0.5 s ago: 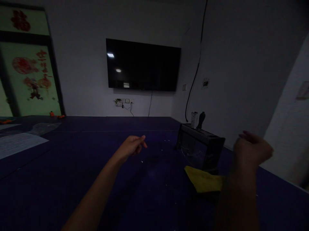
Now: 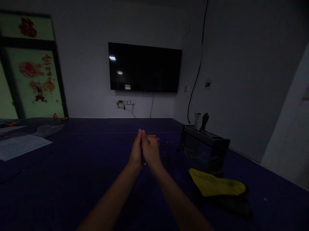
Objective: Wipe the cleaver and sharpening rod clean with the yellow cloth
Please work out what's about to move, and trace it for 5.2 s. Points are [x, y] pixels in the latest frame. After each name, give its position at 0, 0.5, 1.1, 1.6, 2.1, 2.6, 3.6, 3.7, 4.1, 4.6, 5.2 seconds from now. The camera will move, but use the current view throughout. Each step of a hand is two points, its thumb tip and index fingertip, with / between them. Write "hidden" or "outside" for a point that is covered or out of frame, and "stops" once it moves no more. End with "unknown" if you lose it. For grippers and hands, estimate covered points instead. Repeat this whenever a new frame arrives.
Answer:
black knife holder: [203, 151] [203, 151] [203, 151] [203, 151] [203, 151] [201, 150] [189, 138] [183, 136] [150, 146] [135, 152] [114, 143]
steel cleaver: [196, 133] [196, 133] [196, 133] [196, 133] [196, 133] [197, 133] [186, 121] [179, 120] [146, 127] [135, 132] [113, 127]
left hand: [141, 129]/[153, 138] [140, 134]/[148, 141] [133, 128]/[135, 133] [107, 121]/[104, 131] [101, 121]/[98, 131] [103, 121]/[100, 130] [108, 121]/[110, 129] [114, 122]/[116, 129] [131, 132]/[124, 122] [123, 129]/[118, 118] [107, 126]/[91, 119]
right hand: [142, 130]/[142, 147] [140, 135]/[140, 149] [163, 128]/[164, 130] [205, 134]/[239, 133] [200, 141]/[230, 138] [204, 136]/[228, 138] [200, 126]/[220, 122] [195, 125]/[213, 118] [167, 127]/[172, 117] [157, 129]/[157, 121] [169, 124]/[169, 121]

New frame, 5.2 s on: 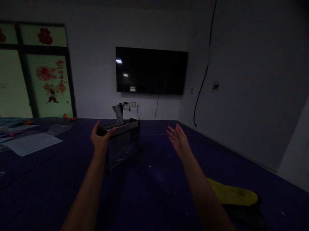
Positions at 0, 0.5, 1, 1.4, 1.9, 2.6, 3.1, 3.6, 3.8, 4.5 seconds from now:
black knife holder: [121, 144] [101, 146] stops
yellow and grey cloth: [233, 198] [233, 198] [233, 198] [233, 198] [218, 194] [145, 192] [142, 197] [146, 200] [145, 199] [142, 202]
steel cleaver: [120, 129] [100, 133] stops
left hand: [115, 128]/[100, 120] [96, 134]/[76, 130] [97, 134]/[77, 130] [97, 134]/[76, 131] [68, 132]/[65, 122] [135, 165]/[136, 168] [139, 169]/[138, 174] [130, 163]/[130, 172] [126, 159]/[129, 164] [105, 121]/[98, 123]
right hand: [176, 127]/[175, 124] [177, 129]/[175, 128] [176, 130]/[174, 131] [187, 151]/[189, 149] [210, 186]/[207, 185] [150, 170]/[151, 164] [147, 183]/[145, 187] [156, 172]/[153, 176] [156, 173]/[155, 177] [149, 180]/[144, 181]

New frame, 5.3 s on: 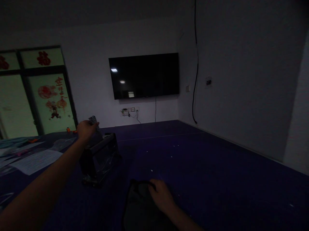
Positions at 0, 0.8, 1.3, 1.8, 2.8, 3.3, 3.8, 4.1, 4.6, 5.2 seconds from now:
yellow and grey cloth: [142, 207] [142, 207] [142, 198] [148, 196] [165, 192] [153, 187] [149, 182] [150, 181] stops
steel cleaver: [97, 136] [87, 109] [138, 149] [150, 163] [149, 169] [142, 164] [148, 161] [147, 162] stops
left hand: [99, 123]/[95, 128] [83, 87]/[76, 91] [117, 139]/[114, 144] [128, 164]/[126, 165] [147, 182]/[147, 197] [147, 182]/[143, 189] [150, 188]/[149, 189] [151, 188]/[150, 189] [151, 187]/[151, 191] [149, 186]/[147, 190]
right hand: [150, 186]/[146, 188] [149, 184]/[146, 187] [156, 174]/[148, 182] [160, 166]/[158, 168] [164, 162]/[161, 167] [158, 178]/[153, 173] [153, 188]/[141, 173] [152, 191]/[138, 177] [148, 189]/[137, 178] [153, 189]/[138, 177]

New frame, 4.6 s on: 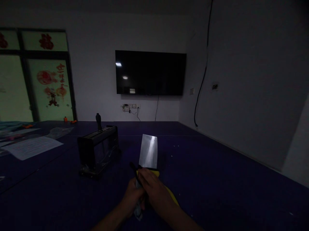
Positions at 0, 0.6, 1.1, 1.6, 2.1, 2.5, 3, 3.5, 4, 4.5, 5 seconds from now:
yellow and grey cloth: [152, 179] [152, 178] [151, 182] [151, 177] [151, 176] [151, 179] [152, 176] [153, 175] [152, 176] [154, 173] [156, 172]
steel cleaver: [147, 160] [146, 160] [140, 162] [147, 160] [148, 159] [143, 163] [148, 160] [151, 159] [146, 163] [151, 162] [153, 162]
left hand: [151, 184]/[149, 188] [148, 184]/[146, 187] [145, 184]/[141, 186] [149, 190]/[148, 184] [148, 191]/[147, 186] [146, 189]/[143, 186] [150, 191]/[147, 187] [152, 191]/[148, 188] [149, 191]/[144, 188] [150, 196]/[147, 191] [151, 198]/[147, 192]
right hand: [147, 186]/[136, 174] [152, 187]/[137, 174] [157, 185]/[143, 169] [152, 189]/[136, 174] [151, 183]/[137, 168] [156, 182]/[143, 165] [152, 183]/[140, 166] [153, 181]/[140, 164] [159, 178]/[149, 161] [157, 181]/[146, 163] [156, 180]/[145, 163]

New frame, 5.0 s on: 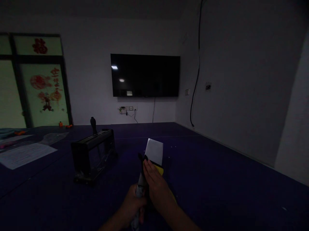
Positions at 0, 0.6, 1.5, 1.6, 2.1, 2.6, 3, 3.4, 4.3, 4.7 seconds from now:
yellow and grey cloth: [154, 175] [152, 176] [156, 174] [156, 174] [157, 174] [157, 176] [160, 173] [162, 172] [161, 174] [163, 171]
steel cleaver: [151, 164] [145, 167] [148, 167] [149, 167] [150, 170] [148, 171] [152, 173] [153, 174] [150, 172] [154, 174]
left hand: [149, 201]/[145, 196] [148, 197]/[144, 196] [150, 201]/[145, 198] [150, 201]/[146, 198] [152, 205]/[148, 201] [151, 201]/[147, 200] [154, 207]/[150, 202] [156, 208]/[150, 203] [154, 203]/[148, 201] [156, 211]/[149, 203]
right hand: [154, 183]/[142, 166] [159, 177]/[150, 162] [157, 182]/[147, 167] [155, 183]/[143, 168] [155, 179]/[146, 163] [162, 175]/[155, 159] [161, 175]/[154, 160] [159, 176]/[150, 161] [166, 174]/[159, 158] [161, 173]/[155, 158]

